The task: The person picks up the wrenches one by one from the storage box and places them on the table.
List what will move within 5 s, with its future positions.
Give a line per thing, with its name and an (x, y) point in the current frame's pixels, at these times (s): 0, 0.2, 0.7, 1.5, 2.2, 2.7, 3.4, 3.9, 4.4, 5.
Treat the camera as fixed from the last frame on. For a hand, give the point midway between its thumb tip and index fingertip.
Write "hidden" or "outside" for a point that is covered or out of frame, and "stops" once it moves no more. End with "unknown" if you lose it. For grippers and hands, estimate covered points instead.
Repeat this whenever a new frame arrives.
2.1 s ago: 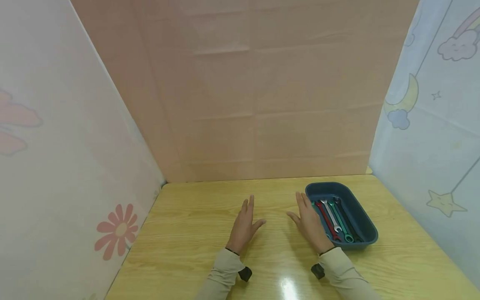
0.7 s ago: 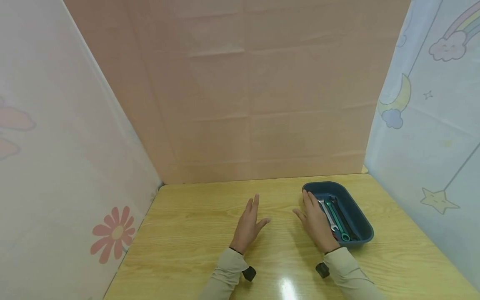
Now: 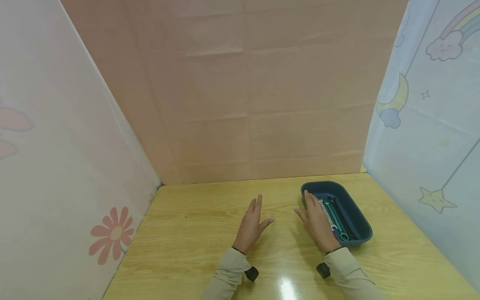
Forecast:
left hand: (270, 209) (272, 209) (278, 208) (283, 207) (286, 208) (291, 207) (292, 208) (297, 208) (298, 208) (302, 208)
right hand: (306, 202) (307, 202) (310, 201) (318, 202) (321, 202) (325, 201) (332, 200) (338, 200) (342, 200) (350, 201)

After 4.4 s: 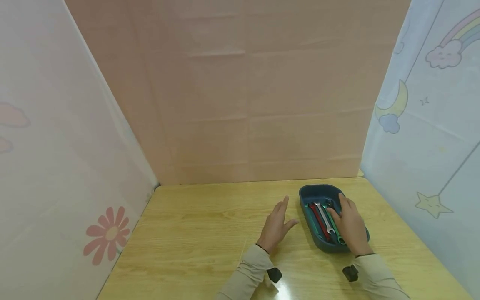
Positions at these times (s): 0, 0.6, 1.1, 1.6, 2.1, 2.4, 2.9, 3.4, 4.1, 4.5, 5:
left hand: (297, 211) (301, 211) (305, 211) (308, 211) (311, 212) (314, 212) (319, 213) (323, 212) (330, 212) stops
right hand: (341, 204) (349, 204) (357, 207) (361, 213) (363, 219) (365, 222) stops

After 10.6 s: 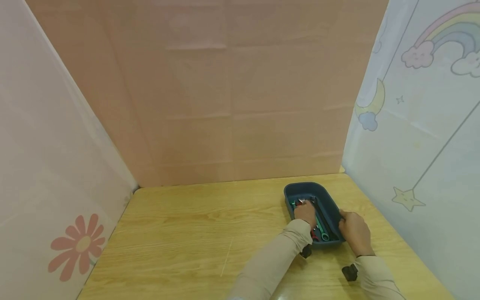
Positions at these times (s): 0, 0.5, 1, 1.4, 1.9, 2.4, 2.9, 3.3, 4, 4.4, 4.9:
green combination wrench: (299, 220) (299, 219) (302, 217) (306, 212) (307, 211) (307, 210) stops

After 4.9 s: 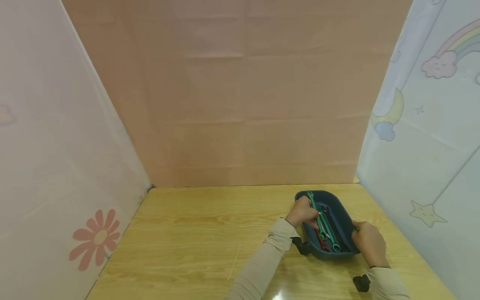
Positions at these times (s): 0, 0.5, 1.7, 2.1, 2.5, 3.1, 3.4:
green combination wrench: (317, 214) (315, 213) (306, 214) (302, 214) (300, 214) (296, 215) (294, 217)
left hand: (318, 213) (317, 216) (310, 210) (308, 210) (306, 211) (302, 213) (300, 215)

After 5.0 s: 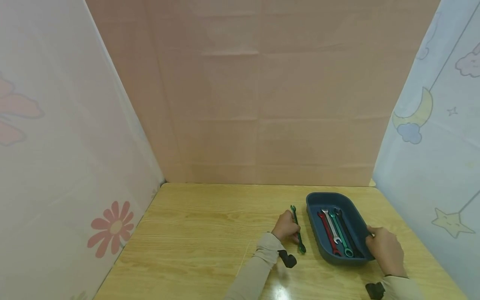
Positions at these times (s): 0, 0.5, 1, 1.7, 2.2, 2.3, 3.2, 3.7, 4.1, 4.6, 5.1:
left hand: (302, 228) (303, 233) (300, 227) (300, 227) (300, 225) (301, 223) (305, 218) (307, 214) (309, 212) (309, 209) (313, 209)

